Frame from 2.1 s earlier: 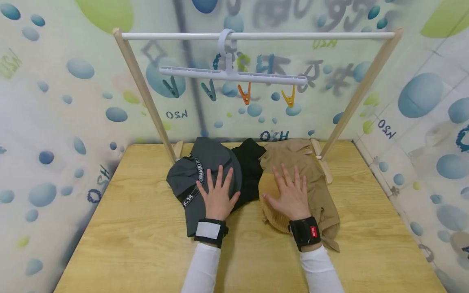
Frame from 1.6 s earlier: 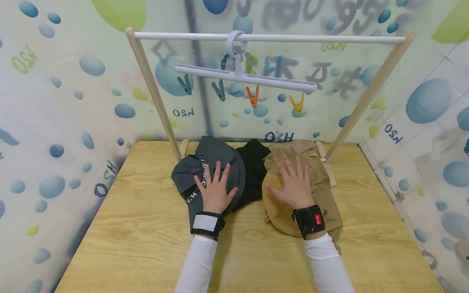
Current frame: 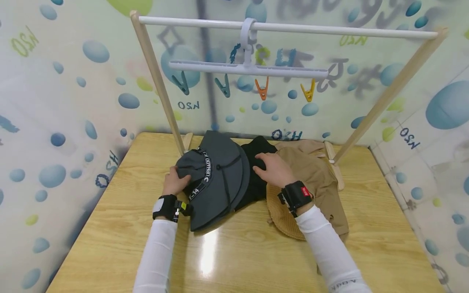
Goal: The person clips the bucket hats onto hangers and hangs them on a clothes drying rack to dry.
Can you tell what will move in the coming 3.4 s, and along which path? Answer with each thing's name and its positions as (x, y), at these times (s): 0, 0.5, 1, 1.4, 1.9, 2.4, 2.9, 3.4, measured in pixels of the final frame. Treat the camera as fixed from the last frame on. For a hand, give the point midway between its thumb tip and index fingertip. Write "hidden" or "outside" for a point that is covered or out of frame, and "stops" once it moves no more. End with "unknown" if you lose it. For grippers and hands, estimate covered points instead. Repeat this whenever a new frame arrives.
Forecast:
dark gray bucket hat with lettered band: (213, 177) (212, 175) (204, 170) (195, 164) (188, 156) (188, 144) (189, 144) (184, 144)
left hand: (177, 171) (173, 169) (170, 155) (163, 143) (159, 130) (167, 127) (172, 128) (171, 129)
right hand: (250, 162) (244, 157) (232, 148) (220, 135) (198, 107) (179, 92) (169, 95) (169, 96)

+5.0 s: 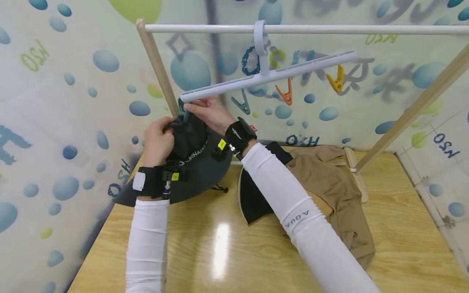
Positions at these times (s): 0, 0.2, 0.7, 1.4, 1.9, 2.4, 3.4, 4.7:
dark gray bucket hat with lettered band: hidden (186, 157) (188, 153) (192, 154) (215, 173) stops
tan straw hat with cloth brim and bow: (333, 205) (333, 205) (333, 205) (333, 205) (333, 205) (333, 205) (333, 205) (310, 209)

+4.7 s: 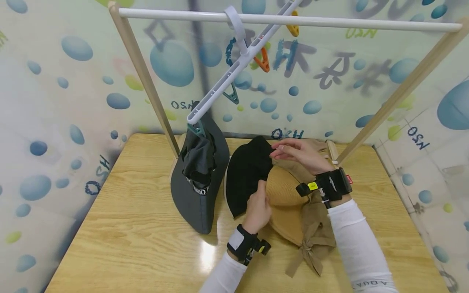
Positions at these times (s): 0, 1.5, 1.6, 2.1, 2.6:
tan straw hat with cloth brim and bow: (293, 202) (267, 182) (265, 180) (250, 167) (235, 161)
left hand: (263, 193) (241, 149) (240, 147) (226, 138) (213, 133)
right hand: (273, 147) (274, 133) (273, 130) (255, 104) (224, 84)

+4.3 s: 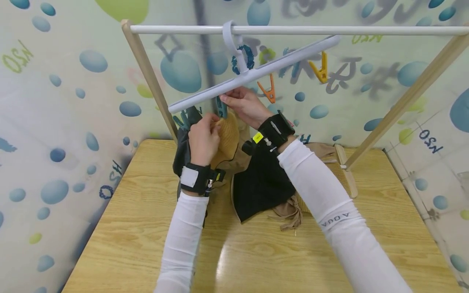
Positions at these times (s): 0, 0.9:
left hand: (214, 121) (210, 113)

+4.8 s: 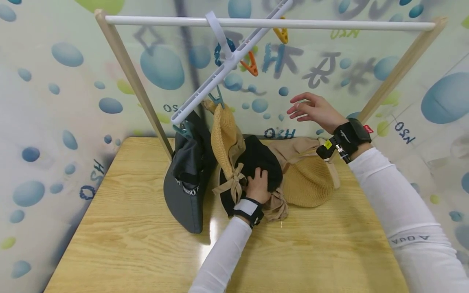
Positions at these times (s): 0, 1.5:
left hand: (265, 182) (250, 172)
right hand: (290, 104) (262, 59)

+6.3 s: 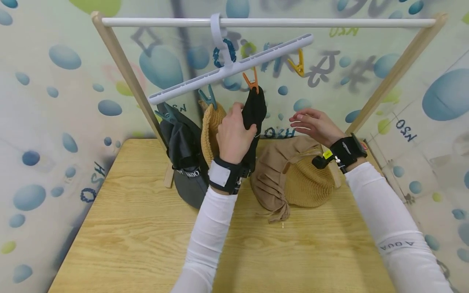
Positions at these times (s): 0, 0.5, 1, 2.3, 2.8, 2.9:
black bucket hat: (254, 118) (256, 115) (252, 129) stops
left hand: (245, 113) (252, 114) (268, 127) (301, 196) (300, 201) (300, 202)
right hand: (293, 116) (300, 120) (302, 116) (300, 105) (301, 82) (303, 78)

